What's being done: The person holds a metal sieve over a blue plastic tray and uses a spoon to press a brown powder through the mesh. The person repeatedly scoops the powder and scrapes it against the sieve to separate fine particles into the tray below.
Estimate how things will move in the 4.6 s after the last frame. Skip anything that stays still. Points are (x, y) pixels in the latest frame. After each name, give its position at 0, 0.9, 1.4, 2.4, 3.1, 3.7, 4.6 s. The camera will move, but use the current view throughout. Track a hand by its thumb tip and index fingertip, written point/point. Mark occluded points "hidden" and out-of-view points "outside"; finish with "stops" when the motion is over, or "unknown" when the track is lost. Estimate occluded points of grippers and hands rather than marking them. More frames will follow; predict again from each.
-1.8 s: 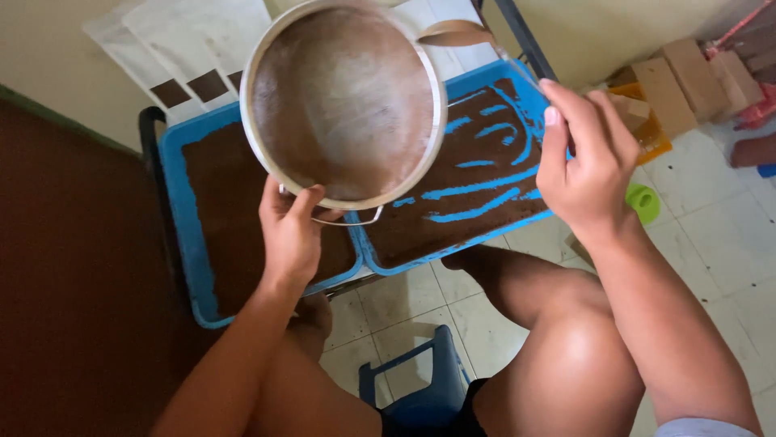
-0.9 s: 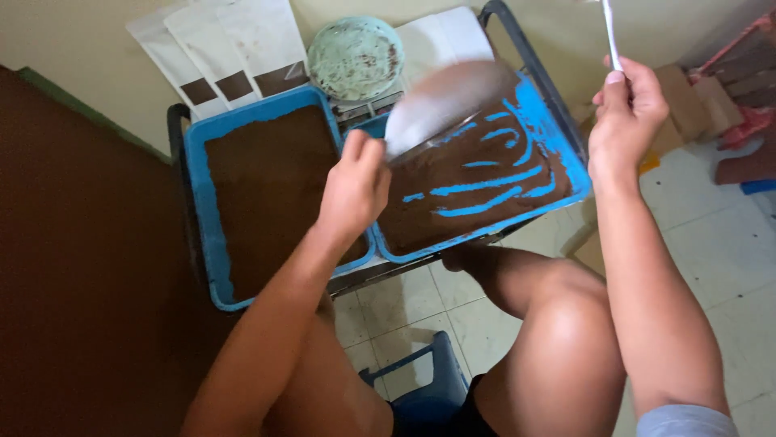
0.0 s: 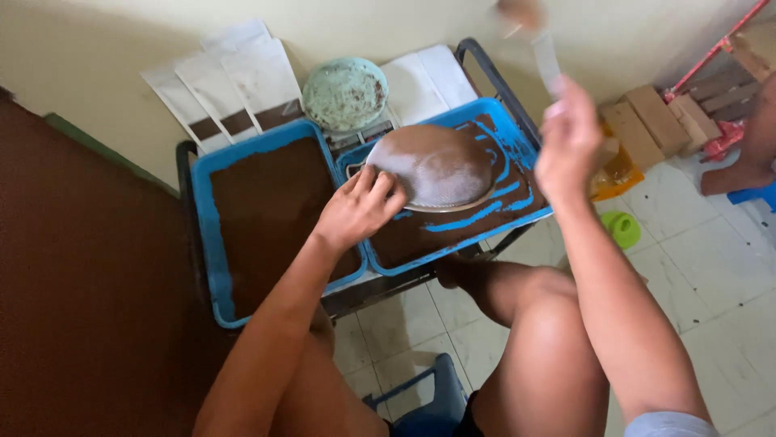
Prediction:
round metal mesh sieve: (429, 168) (324, 181) (288, 218) (308, 208) (295, 198) (242, 274) (89, 269)
long-handled metal spoon: (543, 55) (571, 137) (574, 134) (426, 125) (465, 89) (485, 145) (459, 166)
left hand: (387, 185)/(395, 183) (285, 200)/(288, 206) (232, 240)/(239, 244) (266, 227)/(272, 226) (238, 224)/(236, 225) (187, 368)/(185, 360) (102, 343)/(86, 338)
right hand: (558, 108)/(557, 83) (602, 183)/(585, 174) (614, 180)/(594, 168) (445, 168)/(430, 161) (472, 128)/(457, 135) (476, 181)/(460, 182) (479, 200)/(471, 180)

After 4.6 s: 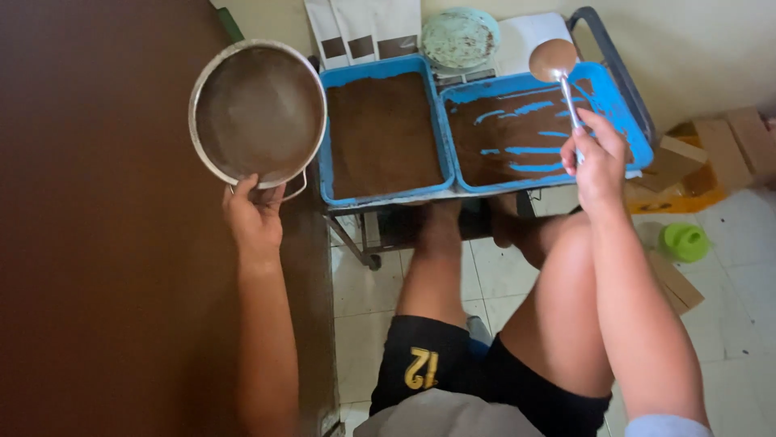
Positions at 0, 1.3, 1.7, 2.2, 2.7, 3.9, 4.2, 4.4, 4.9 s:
round metal mesh sieve: (258, 114) (322, 112) (326, 113) (324, 112) (326, 114) (361, 128) stops
long-handled metal spoon: (566, 95) (552, 151) (540, 147) (505, 147) (488, 113) (442, 59) (387, 107) stops
left hand: (254, 173)/(242, 168) (304, 155)/(291, 146) (297, 158)/(289, 149) (302, 156)/(288, 143) (302, 157)/(288, 144) (318, 151)/(318, 150) stops
right hand: (577, 128)/(573, 111) (559, 157)/(560, 154) (543, 141)/(547, 148) (532, 127)/(523, 138) (508, 93)/(502, 104) (461, 44)/(461, 54) (396, 95)/(391, 107) (400, 95)/(394, 106) (409, 89)/(402, 101)

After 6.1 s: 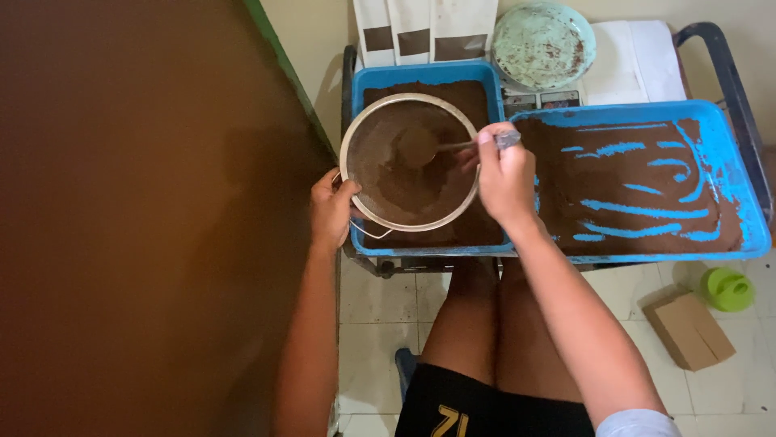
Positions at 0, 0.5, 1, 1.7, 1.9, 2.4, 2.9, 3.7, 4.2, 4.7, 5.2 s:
round metal mesh sieve: (411, 161) (412, 162) (412, 163) (410, 165) (410, 162) (405, 152) (421, 94) (417, 99) (426, 107) (421, 94) (408, 80)
long-handled metal spoon: (457, 146) (464, 143) (463, 168) (472, 194) (474, 198) (489, 189) (521, 130) (479, 140) (497, 102) (500, 91) (499, 73)
left hand: (356, 187)/(354, 171) (356, 187)/(354, 171) (356, 186)/(357, 173) (354, 186)/(355, 174) (355, 185)/(354, 172) (353, 177)/(352, 173) (365, 123)/(361, 124) (368, 115)/(365, 117) (370, 121)/(369, 118) (364, 118)/(364, 118) (360, 111)/(362, 108)
right hand: (484, 136)/(473, 143) (482, 159)/(476, 158) (475, 181)/(472, 181) (491, 229)/(486, 228) (492, 231)/(486, 229) (509, 225)/(500, 214) (548, 173)/(531, 164) (510, 163)/(504, 158) (535, 128)/(528, 124) (578, 110)/(554, 110) (543, 91)/(542, 96)

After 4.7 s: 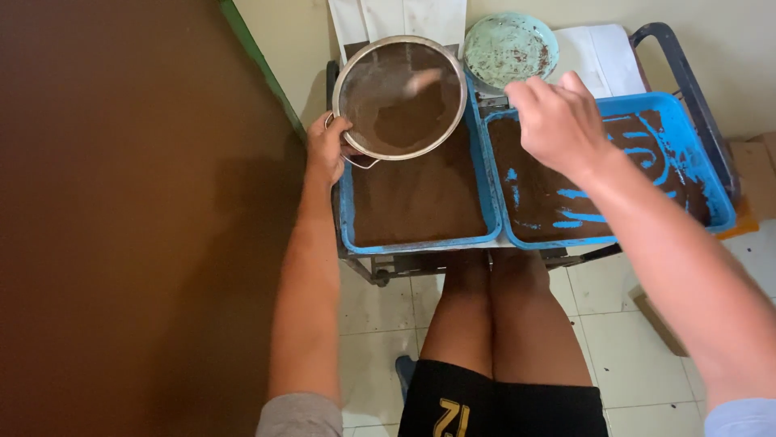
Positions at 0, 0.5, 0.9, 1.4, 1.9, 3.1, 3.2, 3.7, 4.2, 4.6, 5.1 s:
round metal mesh sieve: (400, 97) (387, 85) (391, 89) (391, 96) (396, 102) (398, 106) (399, 106) (395, 100) (397, 103) (395, 100) (401, 108)
long-handled metal spoon: (470, 87) (468, 71) (439, 72) (435, 67) (425, 85) (466, 89) (461, 81) (462, 97) (455, 108) (437, 100) (442, 98)
right hand: (542, 100)/(521, 102) (509, 84)/(509, 90) (466, 99)/(466, 101) (457, 91)/(453, 90) (461, 101)/(453, 101) (500, 101)/(497, 107) (504, 101)/(500, 113) (503, 113)/(497, 115) (493, 124)/(489, 126) (476, 116)/(464, 112) (485, 111)/(472, 115)

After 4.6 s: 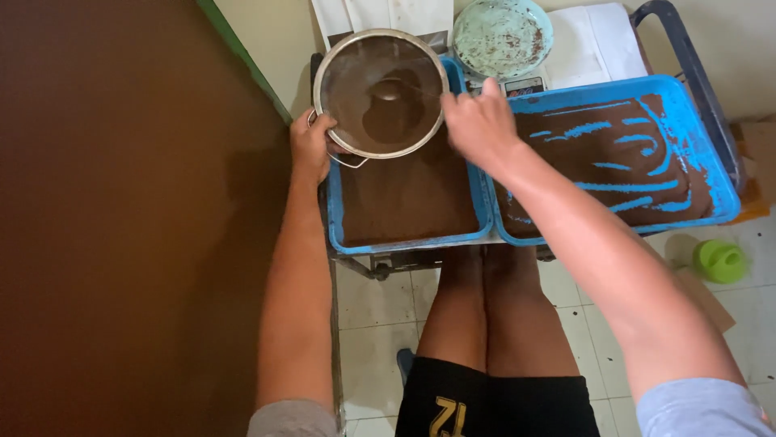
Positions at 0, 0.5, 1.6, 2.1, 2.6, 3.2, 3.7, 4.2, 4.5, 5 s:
round metal mesh sieve: (381, 93) (387, 102) (394, 112) (399, 124) (398, 118) (390, 107) (392, 112) (397, 118) (397, 112) (396, 112)
long-handled metal spoon: (424, 92) (429, 90) (420, 122) (423, 86) (450, 115) (406, 117) (425, 97) (434, 140) (432, 123) (432, 109)
right hand: (465, 108)/(453, 104) (474, 102)/(461, 107) (446, 113)/(450, 132) (468, 62)/(462, 82) (504, 97)/(499, 115) (445, 124)/(435, 125) (469, 103)/(456, 106) (481, 150)/(464, 150) (485, 135)/(459, 130) (481, 125)/(466, 124)

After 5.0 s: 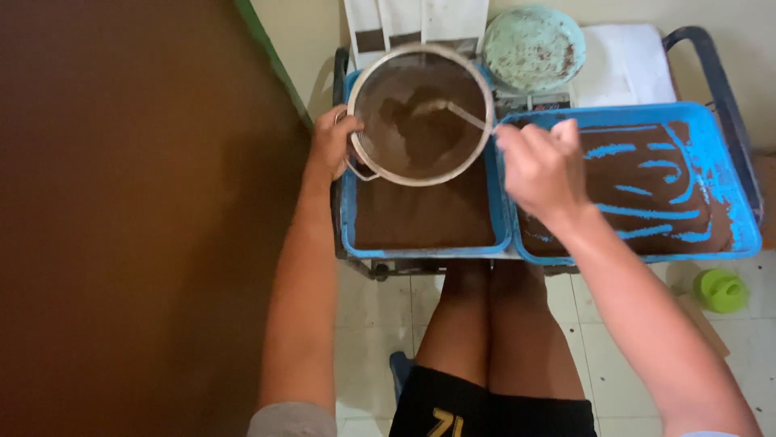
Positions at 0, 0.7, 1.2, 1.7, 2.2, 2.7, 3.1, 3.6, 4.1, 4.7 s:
round metal mesh sieve: (420, 114) (416, 107) (418, 111) (420, 119) (420, 117) (422, 114) (420, 111) (417, 110) (403, 120) (411, 123)
long-handled metal spoon: (466, 117) (446, 129) (456, 109) (462, 88) (440, 118) (468, 95) (483, 115) (468, 128) (505, 112) (506, 137)
left hand: (360, 124)/(363, 115) (357, 123)/(360, 113) (359, 124)/(362, 114) (364, 126)/(365, 121) (364, 126)/(367, 121) (365, 124)/(365, 120) (363, 122)/(364, 118) (358, 124)/(360, 121) (347, 139)/(343, 146) (360, 154)/(360, 159)
right hand: (516, 137)/(500, 135) (485, 143)/(478, 146) (488, 129)/(481, 118) (482, 120)/(476, 110) (465, 124)/(458, 121) (491, 113)/(492, 101) (510, 137)/(508, 129) (480, 145)/(472, 148) (537, 156)/(517, 149) (518, 186)/(505, 183)

